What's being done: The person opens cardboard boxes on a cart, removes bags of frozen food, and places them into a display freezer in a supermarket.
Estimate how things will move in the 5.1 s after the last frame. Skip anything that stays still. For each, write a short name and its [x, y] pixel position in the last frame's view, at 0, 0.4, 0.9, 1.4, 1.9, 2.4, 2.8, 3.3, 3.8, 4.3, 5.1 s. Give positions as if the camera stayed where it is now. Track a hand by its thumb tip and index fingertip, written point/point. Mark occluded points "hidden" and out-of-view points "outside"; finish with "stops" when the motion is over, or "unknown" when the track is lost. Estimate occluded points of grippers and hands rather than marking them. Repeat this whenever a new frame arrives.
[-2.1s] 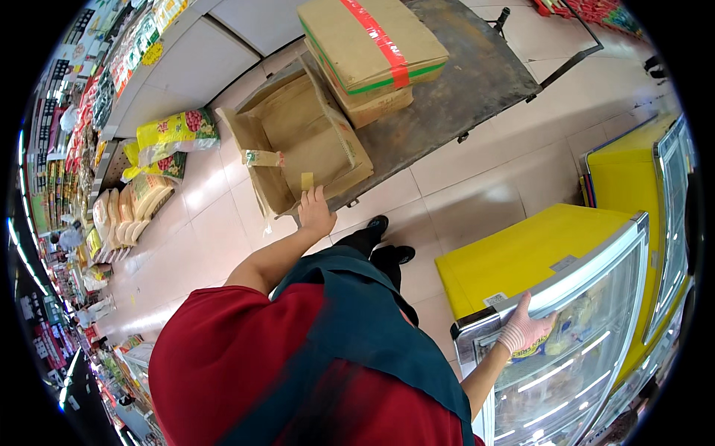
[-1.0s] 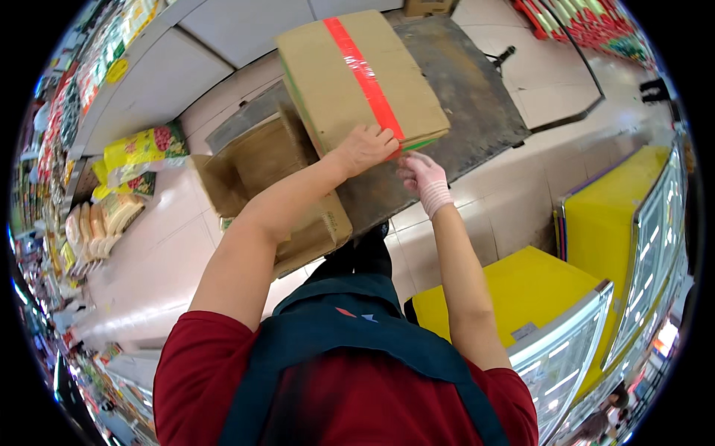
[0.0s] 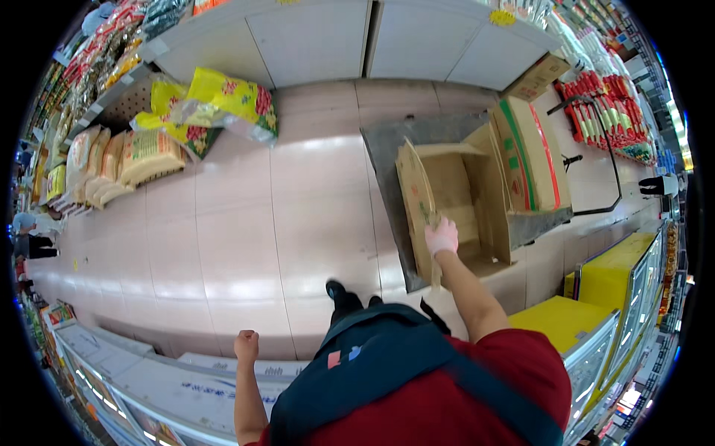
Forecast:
empty open cardboard box: [456, 207] [457, 204] [461, 195] [461, 195] [466, 195] [567, 171] [607, 193] [565, 156] stops
green-striped cardboard box of frozen food: [530, 154] [530, 154] [530, 154] [530, 154] [530, 154] [530, 154] [530, 154] [528, 158] [489, 162] [488, 159] [394, 189]
left hand: [254, 330]/[252, 330] [269, 151]/[268, 147] [276, 73]/[275, 74] [345, 59]/[344, 60] [427, 136]/[404, 142] [538, 148]/[523, 177] [597, 114]/[595, 133] [541, 126]/[535, 130] [493, 109]/[481, 120] [500, 108]/[484, 125] [421, 138]/[402, 158]
right hand: [428, 227]/[442, 221] [424, 220]/[436, 222] [400, 120]/[404, 126] [433, 196]/[405, 215] [420, 233]/[417, 227] [591, 139]/[605, 168] [619, 157]/[626, 156] [505, 164]/[499, 172] [477, 198]/[471, 191] [481, 200]/[477, 198] [435, 249]/[423, 247]

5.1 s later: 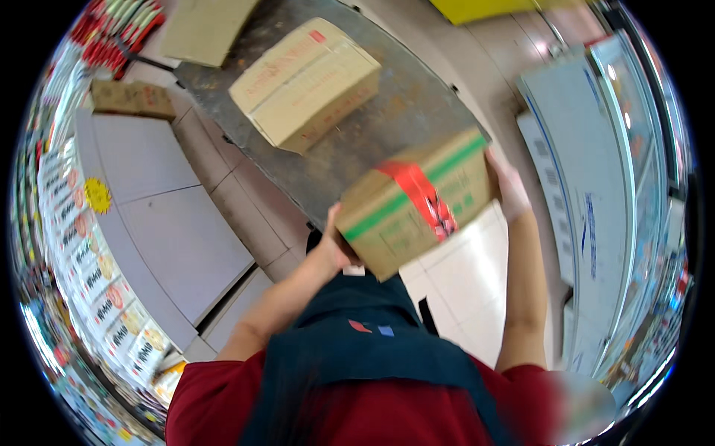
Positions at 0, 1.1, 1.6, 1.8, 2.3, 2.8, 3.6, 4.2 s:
green-striped cardboard box of frozen food: [416, 203] [398, 176] [388, 167] [384, 163] [386, 180] [392, 185] [408, 218] [395, 195]
left hand: [340, 202]/[377, 211] [435, 225]/[456, 211] [429, 212]/[437, 206] [425, 204]/[431, 198] [419, 196]/[427, 190] [416, 210]/[416, 204] [437, 251]/[439, 246] [430, 208]/[417, 204]
right hand: [494, 152]/[479, 155] [467, 200]/[492, 177] [460, 191]/[489, 166] [457, 187]/[486, 163] [444, 137]/[464, 117] [446, 129]/[467, 118] [481, 179]/[493, 166] [462, 140]/[471, 131]

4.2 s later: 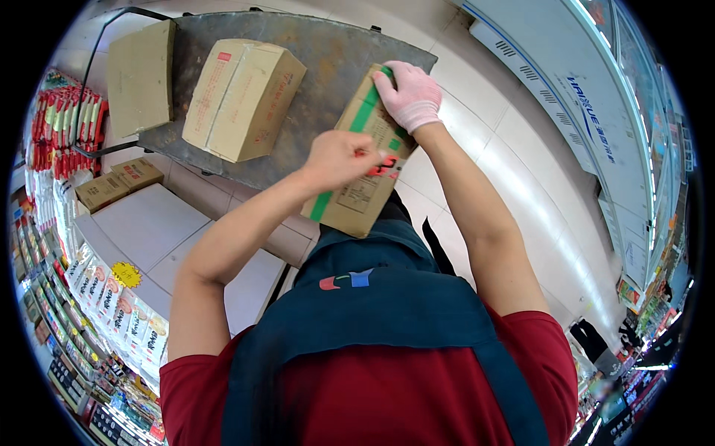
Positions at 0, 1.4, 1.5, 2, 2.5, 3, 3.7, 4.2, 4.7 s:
green-striped cardboard box of frozen food: [364, 154] [360, 152] [353, 146] [355, 148] [334, 127] [350, 150] [348, 146] [352, 150] [361, 141]
strip of red packing tape: [385, 167] [358, 149] [356, 143] [352, 147] [335, 121] [340, 129] [348, 144] [337, 136] [361, 134]
left hand: [375, 158]/[362, 159] [342, 129]/[339, 130] [334, 121]/[331, 121] [340, 123]/[336, 127] [304, 97]/[301, 100] [328, 129]/[328, 130] [329, 137]/[320, 122] [332, 136]/[329, 127] [341, 138]/[332, 129]
right hand: [380, 80]/[388, 66] [373, 179]/[373, 174] [372, 185]/[373, 179] [356, 144]/[359, 139] [380, 188]/[386, 179] [331, 136]/[341, 159] [340, 164]/[337, 166] [340, 142]/[335, 154] [373, 149]/[368, 161]

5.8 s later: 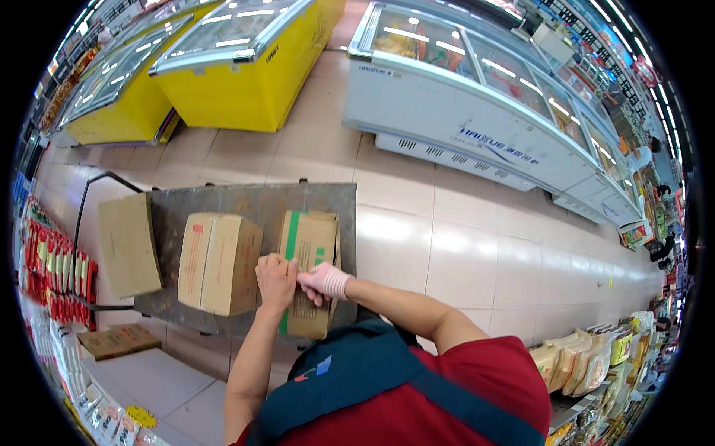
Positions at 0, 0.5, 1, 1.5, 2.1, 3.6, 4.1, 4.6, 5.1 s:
green-striped cardboard box of frozen food: [309, 271] [307, 272] [308, 274] [310, 274] [297, 238] [331, 255] [325, 255] [333, 251] [338, 250]
strip of red packing tape: hidden [367, 286] [334, 275] [329, 281] [324, 286] [303, 325] [311, 321] [294, 308] hidden
left hand: [295, 262]/[290, 266] [274, 246]/[271, 239] [298, 323]/[293, 327] [258, 309]/[263, 302] [316, 286]/[334, 284] [299, 308]/[306, 309] [294, 312]/[299, 316] [322, 264]/[304, 254] [307, 268]/[300, 276]
right hand: [298, 274]/[307, 289] [382, 288]/[390, 302] [346, 264]/[356, 274] [313, 277]/[320, 285] [362, 335]/[367, 331] [356, 177]/[363, 185] [359, 206]/[369, 184] [374, 231]/[365, 247] [369, 251]/[358, 263]

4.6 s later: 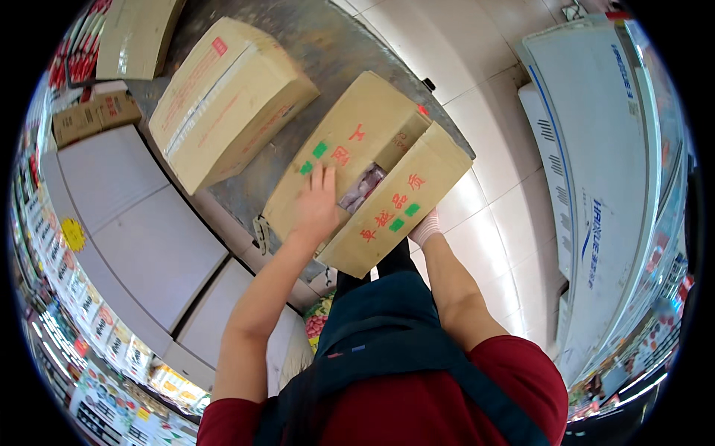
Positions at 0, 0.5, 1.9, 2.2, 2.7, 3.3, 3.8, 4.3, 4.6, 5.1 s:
green-striped cardboard box of frozen food: [366, 178] [388, 190] [561, 382] [574, 391] [583, 399] [603, 377] [612, 349] stops
sliding glass freezer lid: hidden hidden [639, 287] [639, 287] [639, 287] [639, 287] [639, 287] [635, 285] [635, 284] [651, 234]
left hand: [336, 195]/[324, 167] [304, 215]/[288, 218] [521, 441]/[528, 432] [551, 434]/[561, 425] [584, 415]/[587, 410] [603, 397]/[607, 391] [625, 352]/[622, 348] [609, 331]/[610, 328] [609, 332]/[611, 328] [626, 295]/[629, 294]
right hand: [431, 191]/[405, 193] [405, 198]/[383, 196] [528, 335]/[524, 310] [537, 370]/[541, 351] [547, 381]/[554, 367] [578, 385]/[582, 373] [607, 356]/[602, 358] [607, 367]/[608, 364] [601, 373]/[602, 368] [610, 355]/[610, 352]

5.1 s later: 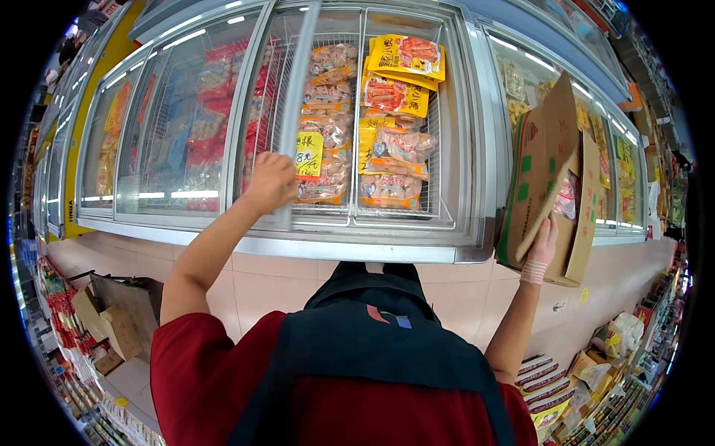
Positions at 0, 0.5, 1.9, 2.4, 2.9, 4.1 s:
green-striped cardboard box of frozen food: [550, 184] [532, 175] [506, 106] stops
sliding glass freezer lid: [223, 117] [192, 122] stops
yellow handwritten price sign: [307, 154] [304, 153] [201, 154] [193, 148] stops
orange-edged bags of frozen chicken: [333, 60] [333, 60] [324, 64] [322, 70] [321, 72] [322, 80]
left hand: [294, 186]/[290, 179] [303, 170]/[297, 160] [195, 145]/[190, 143] [210, 155]/[201, 146] [306, 149]/[306, 143] [332, 170]/[323, 168]
right hand: [544, 221]/[549, 208] [500, 202]/[536, 170] [345, 89]/[336, 62] [341, 66]/[341, 63] [341, 86]/[334, 63] [329, 104]/[338, 109]

